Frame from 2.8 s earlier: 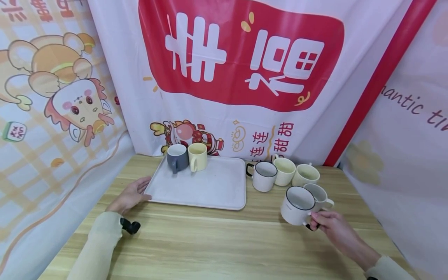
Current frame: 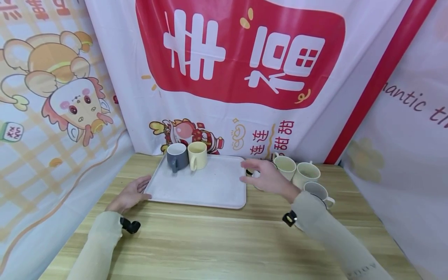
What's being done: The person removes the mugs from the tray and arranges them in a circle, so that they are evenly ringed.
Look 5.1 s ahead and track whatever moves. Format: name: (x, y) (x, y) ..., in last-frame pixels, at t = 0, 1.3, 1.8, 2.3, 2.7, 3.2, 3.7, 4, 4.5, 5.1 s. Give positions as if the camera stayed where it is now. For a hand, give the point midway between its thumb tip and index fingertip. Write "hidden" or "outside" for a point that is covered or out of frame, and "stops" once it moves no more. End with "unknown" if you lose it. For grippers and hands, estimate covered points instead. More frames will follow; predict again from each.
yellow mug: (197, 155) (197, 153) (196, 165) (205, 178) (221, 182) (250, 189) (265, 195) (266, 195) (263, 193) (260, 190)
right hand: (236, 171) (185, 163) (191, 168) (207, 176) (227, 184) (255, 193) (267, 199) (265, 200) (256, 201) (246, 200)

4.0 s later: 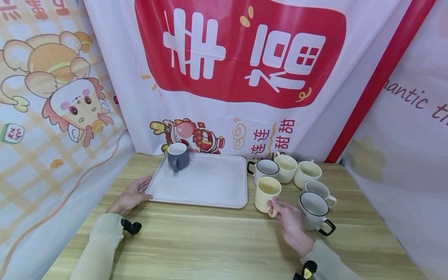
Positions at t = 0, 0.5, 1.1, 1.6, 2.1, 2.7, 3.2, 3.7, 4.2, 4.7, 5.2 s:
right hand: (267, 199) (257, 200) (248, 199) (252, 203) (249, 200) (248, 195) (244, 196) (210, 181) (188, 173) (175, 170) (173, 167)

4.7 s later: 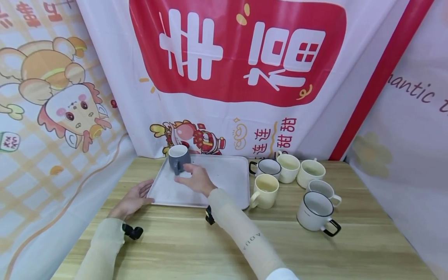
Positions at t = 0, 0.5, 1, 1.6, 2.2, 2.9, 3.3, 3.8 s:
dark gray mug with white inside: (179, 158) (179, 158) (179, 160) (180, 180) (203, 187) (261, 205) (279, 210) (283, 212)
right hand: (176, 172) (174, 170) (173, 170) (179, 179) (207, 195) (266, 214) (283, 222) (286, 222)

